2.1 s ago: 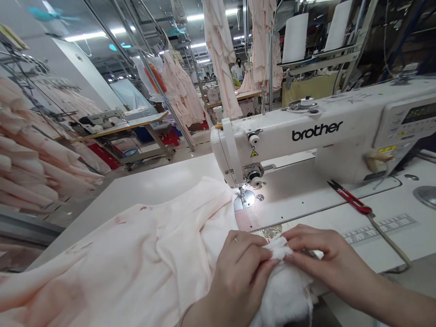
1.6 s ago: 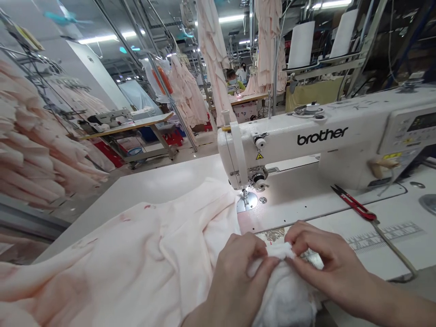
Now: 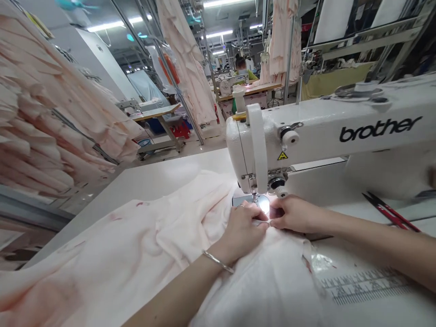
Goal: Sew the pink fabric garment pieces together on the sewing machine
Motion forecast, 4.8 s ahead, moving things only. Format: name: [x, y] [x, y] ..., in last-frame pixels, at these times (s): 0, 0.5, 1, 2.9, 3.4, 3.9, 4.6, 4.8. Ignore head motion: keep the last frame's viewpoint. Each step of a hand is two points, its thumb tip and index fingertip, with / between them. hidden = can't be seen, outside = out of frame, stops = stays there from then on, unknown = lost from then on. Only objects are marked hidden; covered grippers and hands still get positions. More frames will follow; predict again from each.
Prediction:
pale pink fleece garment: [174, 254] [181, 242] [182, 229] [179, 207] [178, 214] [170, 241] [165, 222] [169, 213]
left hand: [265, 224]/[270, 229] [261, 223]/[267, 226] [253, 214]/[258, 216] [247, 226]/[255, 209] [247, 223]/[254, 211] [270, 269]/[266, 244] [236, 219]/[243, 220] [261, 219]/[255, 212]
right hand: [274, 223]/[275, 223] [273, 218]/[273, 221] [266, 210]/[267, 218] unknown

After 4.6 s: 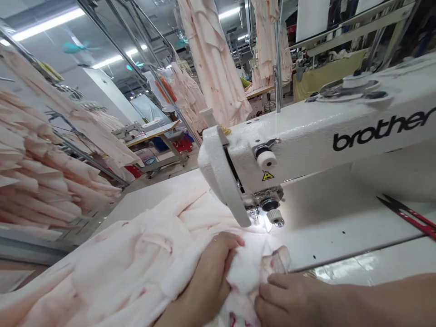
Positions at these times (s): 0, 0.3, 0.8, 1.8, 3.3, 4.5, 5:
pale pink fleece garment: [150, 263] [154, 252] [155, 251] [165, 243] [167, 240] [160, 245] [163, 241]
left hand: [232, 248]/[240, 249] [260, 246]/[254, 237] [258, 267]/[264, 252] [255, 259]/[259, 248] [240, 250]/[246, 251] [245, 266]/[257, 244] [247, 249]/[254, 254]
right hand: [264, 316]/[269, 320] outside [280, 307]/[285, 313] [269, 245]/[263, 248] [274, 232]/[262, 234] [271, 236]/[283, 248] unknown

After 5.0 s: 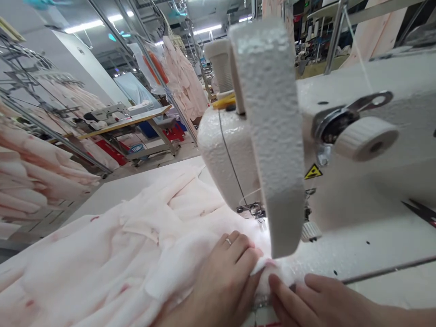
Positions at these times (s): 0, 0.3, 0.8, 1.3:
pale pink fleece garment: [140, 254] [145, 257] [138, 261] [130, 248]
left hand: [255, 264]/[263, 268] [275, 291]/[277, 288] [268, 288]/[272, 291] [257, 249]/[267, 238]

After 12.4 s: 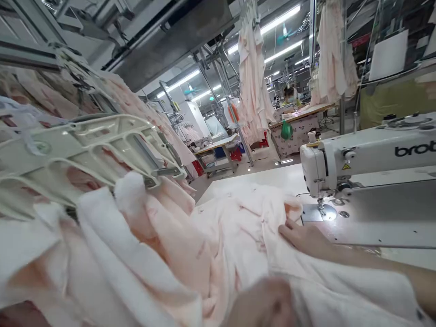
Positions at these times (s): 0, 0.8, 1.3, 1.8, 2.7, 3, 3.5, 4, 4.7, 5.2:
pale pink fleece garment: [262, 250] [248, 244] [247, 234] [255, 234] [283, 224] [256, 233] [258, 225] [252, 226] [254, 225] [260, 207]
right hand: [284, 234]/[283, 233] [305, 274]/[299, 277] [283, 246]/[281, 242] [317, 294]/[311, 257] [356, 211]/[339, 209] [347, 244]/[329, 240] [361, 235]/[345, 242] [358, 249]/[345, 251] [357, 250]/[339, 244] [351, 235]/[334, 226]

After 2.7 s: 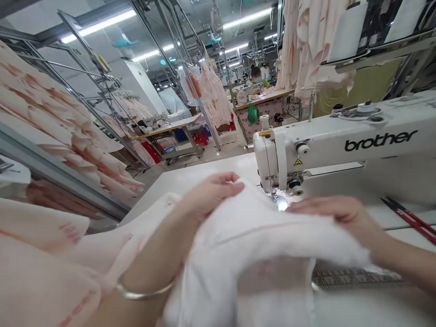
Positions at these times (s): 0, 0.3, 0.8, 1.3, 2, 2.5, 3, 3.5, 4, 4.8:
pale pink fleece garment: [221, 250] [198, 251] [198, 244] [193, 243] [194, 242] [205, 216] [210, 203] [207, 206] [205, 212] [204, 259]
left hand: [240, 188]/[237, 190] [250, 218]/[256, 216] [253, 227]/[250, 235] [254, 230]/[252, 237] [274, 249]/[274, 235] [275, 229]/[279, 217] [272, 223]/[276, 212] [271, 223]/[274, 212] [270, 219]/[273, 208] [270, 220]/[277, 218]
right hand: [305, 227]/[289, 224] [295, 249]/[278, 244] [308, 242]/[293, 249] [304, 251]/[292, 253] [302, 253]/[288, 248] [299, 237]/[284, 227] [290, 226]/[281, 224] [290, 234]/[278, 221] [293, 236]/[279, 220] [298, 222]/[298, 227]

